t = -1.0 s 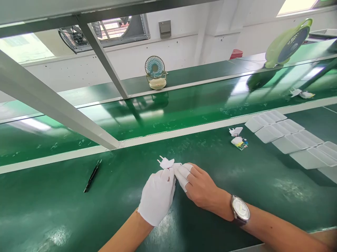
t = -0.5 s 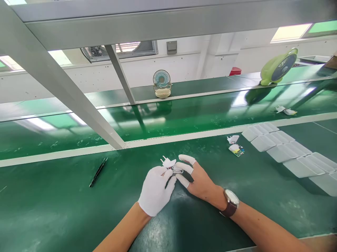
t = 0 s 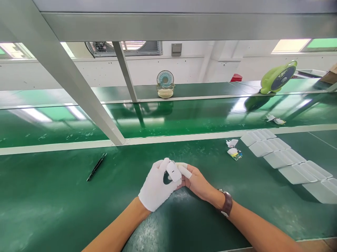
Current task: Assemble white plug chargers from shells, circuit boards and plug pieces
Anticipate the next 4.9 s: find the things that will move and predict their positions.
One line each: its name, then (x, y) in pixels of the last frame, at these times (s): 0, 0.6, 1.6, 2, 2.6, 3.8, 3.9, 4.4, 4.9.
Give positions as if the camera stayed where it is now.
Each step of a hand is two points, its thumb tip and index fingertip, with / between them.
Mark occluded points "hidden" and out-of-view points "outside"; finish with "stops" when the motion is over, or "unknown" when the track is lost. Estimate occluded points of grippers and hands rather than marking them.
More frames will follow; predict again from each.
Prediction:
white plug charger: (173, 171) (175, 175) (171, 161) (170, 163) (170, 163) (170, 173) (170, 173) (171, 173) (168, 168)
left hand: (174, 180)/(171, 160) (173, 180)/(176, 172) (172, 176)/(171, 165) stops
right hand: (179, 166)/(171, 165) (178, 168)/(168, 167) (179, 171)/(172, 165) (178, 171)/(172, 166) (176, 170)/(171, 162) (174, 171)/(166, 177) (174, 171)/(166, 179) (175, 169)/(167, 171) (174, 178)/(170, 166)

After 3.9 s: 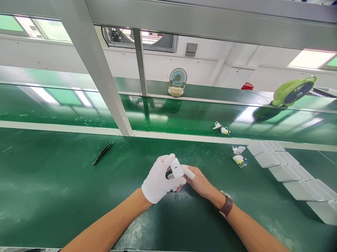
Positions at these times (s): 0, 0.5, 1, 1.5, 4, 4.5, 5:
empty white charger shell: hidden hidden hidden hidden hidden (282, 163) (178, 145)
left hand: (179, 178)/(176, 158) (180, 176)/(181, 164) (175, 173)/(173, 164) (176, 172)/(173, 158) (279, 175)/(279, 170) (280, 175)/(274, 174) (179, 150)/(171, 149)
right hand: (181, 167)/(171, 173) (182, 165)/(173, 166) (179, 174)/(177, 162) (179, 180)/(177, 161) unknown

